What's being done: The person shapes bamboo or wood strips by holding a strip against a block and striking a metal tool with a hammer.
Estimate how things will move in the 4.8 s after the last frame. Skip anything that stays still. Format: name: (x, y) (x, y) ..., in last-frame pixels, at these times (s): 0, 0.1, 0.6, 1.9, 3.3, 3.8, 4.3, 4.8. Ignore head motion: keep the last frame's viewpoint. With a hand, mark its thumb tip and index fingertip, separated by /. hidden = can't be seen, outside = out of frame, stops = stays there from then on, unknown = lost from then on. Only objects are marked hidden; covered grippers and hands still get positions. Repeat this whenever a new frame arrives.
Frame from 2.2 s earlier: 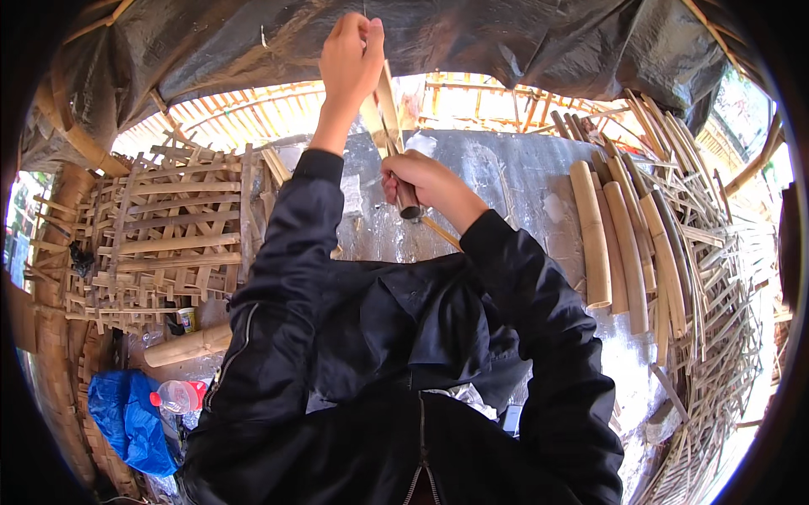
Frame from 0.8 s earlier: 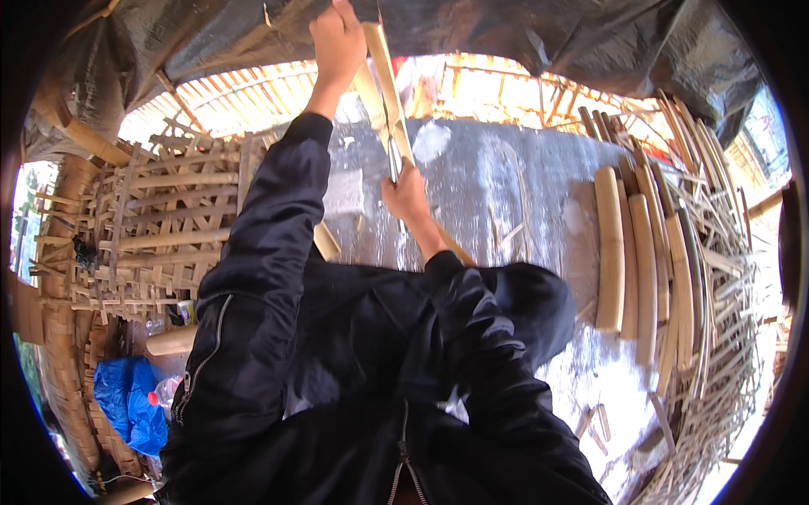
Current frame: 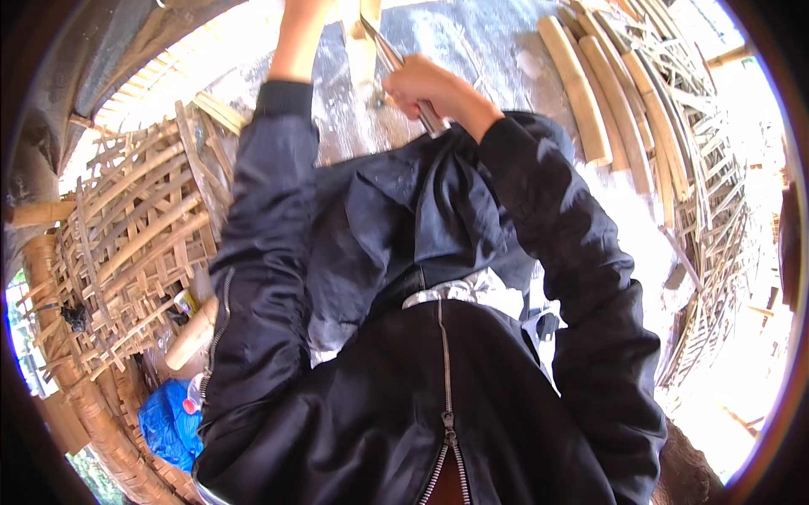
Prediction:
metal-handled knife: (394, 63) (405, 56) (417, 57) (366, 74) (371, 80) (394, 74) (391, 75) (410, 68)
wide split bamboo strip: (360, 32) (367, 20) (358, 16) (320, 34) (311, 62) (359, 27) (362, 16) (394, 22)
left hand: outside outside outside outside outside outside/(345, 3) outside (389, 121)/(374, 108)
right hand: (384, 88)/(398, 94) (399, 81)/(413, 85) (423, 83)/(431, 82) (378, 93)/(384, 89) (381, 97)/(380, 90) (414, 85)/(407, 80) (402, 98)/(402, 93) (397, 71)/(408, 95)

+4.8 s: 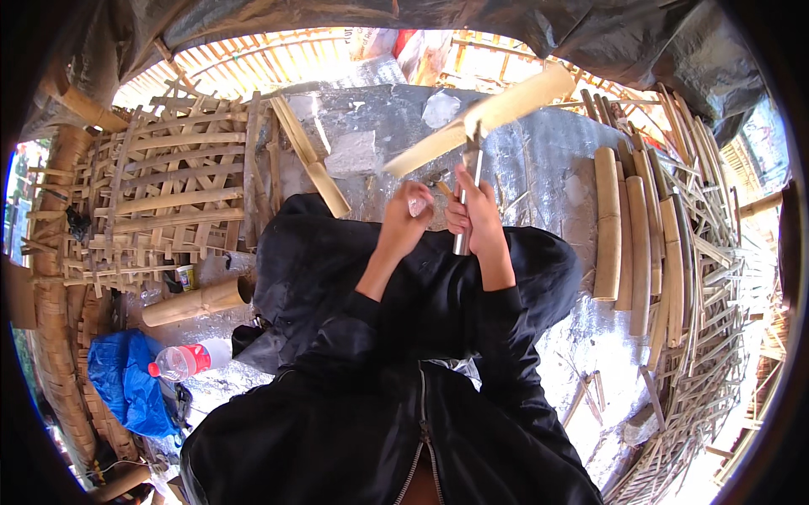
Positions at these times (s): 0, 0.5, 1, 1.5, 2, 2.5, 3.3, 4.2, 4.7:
metal-handled knife: (471, 170) (458, 180) (471, 162) (471, 164) (470, 167) stops
wide split bamboo strip: (474, 122) (427, 168) (434, 162) (432, 161) (429, 163) (427, 160) (423, 162) (429, 166) (431, 156)
left hand: (435, 207)/(426, 190) (417, 157)/(405, 148) (428, 159)/(417, 153) (424, 157)/(414, 156) (420, 157)/(412, 152) (415, 155)/(409, 150) (412, 154)/(404, 148) (417, 161)/(411, 151) (416, 153)/(412, 146)
right hand: (460, 169)/(460, 193) (446, 180)/(451, 190) (476, 170)/(478, 168) (482, 177)/(482, 168) (468, 176)/(478, 169) (466, 175)/(477, 166) (470, 180)/(481, 163) (461, 179)/(477, 162) (460, 176)/(475, 169)

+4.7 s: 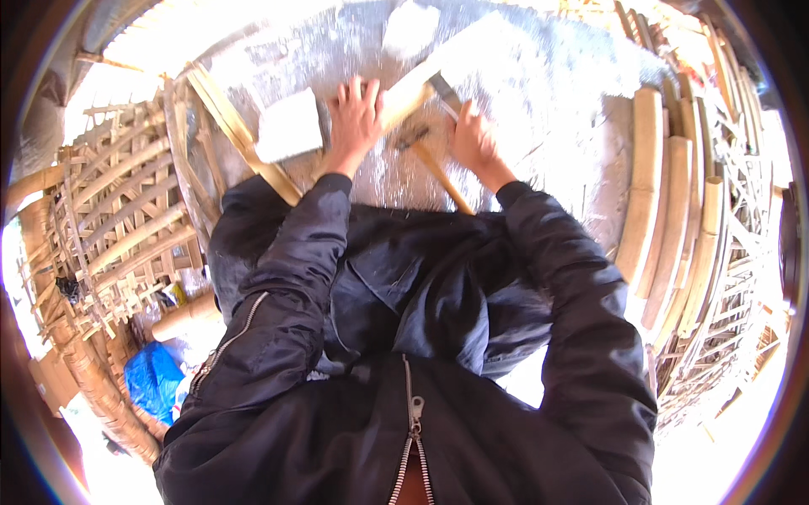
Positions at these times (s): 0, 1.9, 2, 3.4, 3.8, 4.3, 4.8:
metal-handled knife: (453, 105) (239, 193) (239, 194) (255, 171) (263, 164) (272, 170) (282, 165)
wooden-handled hammer: (437, 173) (408, 122) (399, 133) (362, 178) (392, 227) (430, 214) (512, 197)
wide split bamboo strip: (403, 98) (249, 122) (251, 124) (285, 106) (303, 100) (316, 98) (322, 92)
left hand: (381, 99)/(376, 89) (241, 229)/(228, 220) (241, 229)/(227, 220) (242, 216)/(235, 190) (243, 206)/(238, 178) (248, 200)/(250, 175) (251, 203)/(256, 172)
right hand: (447, 119)/(468, 105) (431, 156)/(443, 148) (425, 165)/(441, 156) (435, 210)/(458, 206) (448, 233)/(475, 234) (467, 233)/(503, 228) (484, 229)/(508, 231)

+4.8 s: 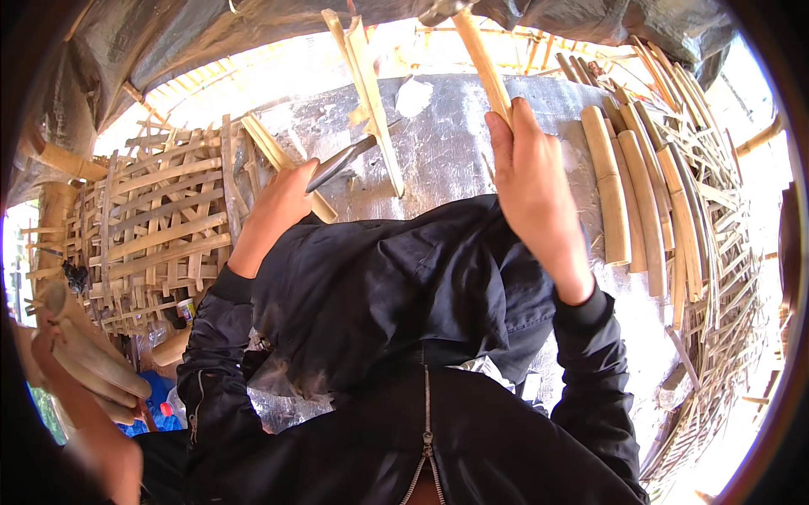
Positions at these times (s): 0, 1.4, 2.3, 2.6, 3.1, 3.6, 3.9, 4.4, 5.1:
metal-handled knife: (336, 163) (345, 172) (343, 174) (347, 177) (346, 182) (350, 191) (357, 192) (356, 130) (376, 147)
wooden-handled hammer: (488, 73) (439, 158) (445, 182) (431, 169) (434, 174) (474, 201) (473, 205) (493, 222) (519, 96)
wide split bamboo strip: (373, 111) (381, 113) (369, 111) (377, 114) (383, 112) (376, 115) (392, 123) (397, 48) (429, 86)
left hand: (306, 189)/(314, 167) (311, 194)/(319, 175) (314, 195)/(324, 177) (317, 195)/(325, 179) (323, 202)/(331, 188) (332, 215)/(335, 197) (338, 213)/(342, 195) (334, 154)/(343, 137) (351, 162)/(361, 151)
right hand: (486, 125)/(501, 137) (453, 179)/(468, 179) (456, 194)/(470, 192) (450, 189)/(462, 190) (446, 196)/(460, 197) (468, 216)/(475, 226) (467, 221)/(474, 232) (482, 238)/(490, 248) (510, 132)/(509, 148)

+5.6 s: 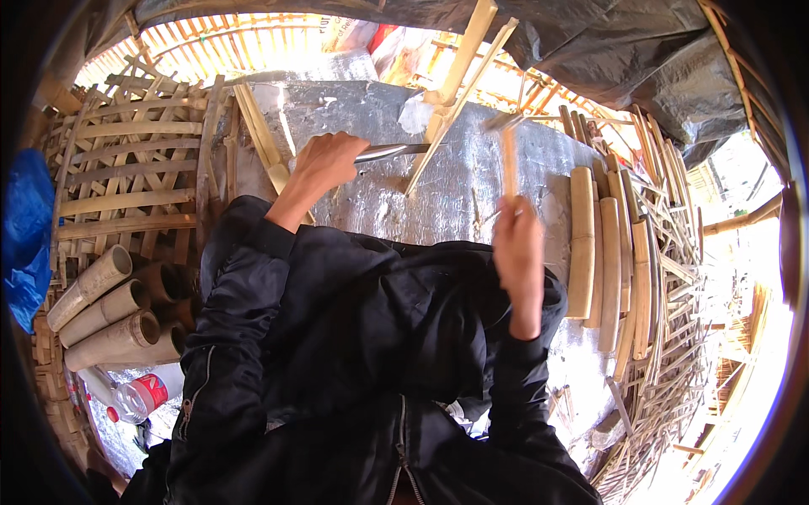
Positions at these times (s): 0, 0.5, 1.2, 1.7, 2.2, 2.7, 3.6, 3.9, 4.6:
metal-handled knife: (374, 153) (374, 155) (381, 160) (387, 166) (376, 161) (370, 161) (371, 163) (360, 163) (384, 174)
wooden-handled hammer: (509, 174) (487, 186) (583, 149) (551, 158) (525, 175) (487, 185) (454, 195) (522, 135) (458, 203)
wide split bamboo strip: (446, 100) (445, 106) (462, 119) (479, 132) (453, 110) (436, 101) (421, 98) (409, 97) (468, 113)
left hand: (343, 161)/(356, 153) (345, 162)/(357, 153) (348, 167)/(362, 158) (357, 174)/(371, 165) (347, 170)/(360, 157) (342, 170)/(354, 159) (339, 169)/(347, 160) (330, 173)/(340, 164) (353, 179)/(364, 168)
right hand: (503, 199)/(504, 211) (488, 212)/(497, 222) (550, 174)/(552, 184) (530, 179)/(535, 194) (511, 202)/(518, 213) (483, 207)/(489, 217) (448, 222)/(456, 220) (494, 163)/(503, 171) (456, 217)/(463, 221)

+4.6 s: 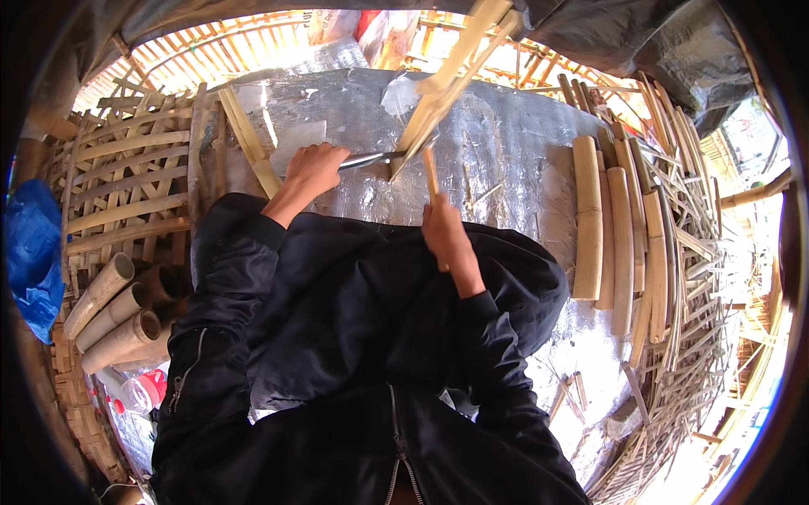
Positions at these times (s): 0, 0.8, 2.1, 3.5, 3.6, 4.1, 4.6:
metal-handled knife: (358, 160) (335, 171) (331, 182) (168, 194) (165, 198) (186, 175) (182, 171)
wooden-handled hammer: (432, 179) (447, 155) (412, 186) (419, 196) stops
wide split bamboo strip: (439, 86) (385, 80) (270, 163) (224, 181) (224, 181) (224, 181) (255, 186)
narrow bamboo strip: hidden hidden (283, 134) (275, 140) (275, 140) (291, 139) (287, 204)
left hand: (327, 170)/(338, 157) (310, 181)/(320, 170) (313, 191)/(322, 170) (186, 184)/(180, 203) (184, 187)/(179, 206) (209, 177)/(200, 193) (211, 172)/(201, 188)
right hand: (433, 195)/(442, 198) (436, 179)/(444, 186) (412, 207)/(415, 207) (342, 166)/(348, 153) (339, 165)/(347, 161) (344, 136)/(330, 121) (346, 191)/(345, 170)

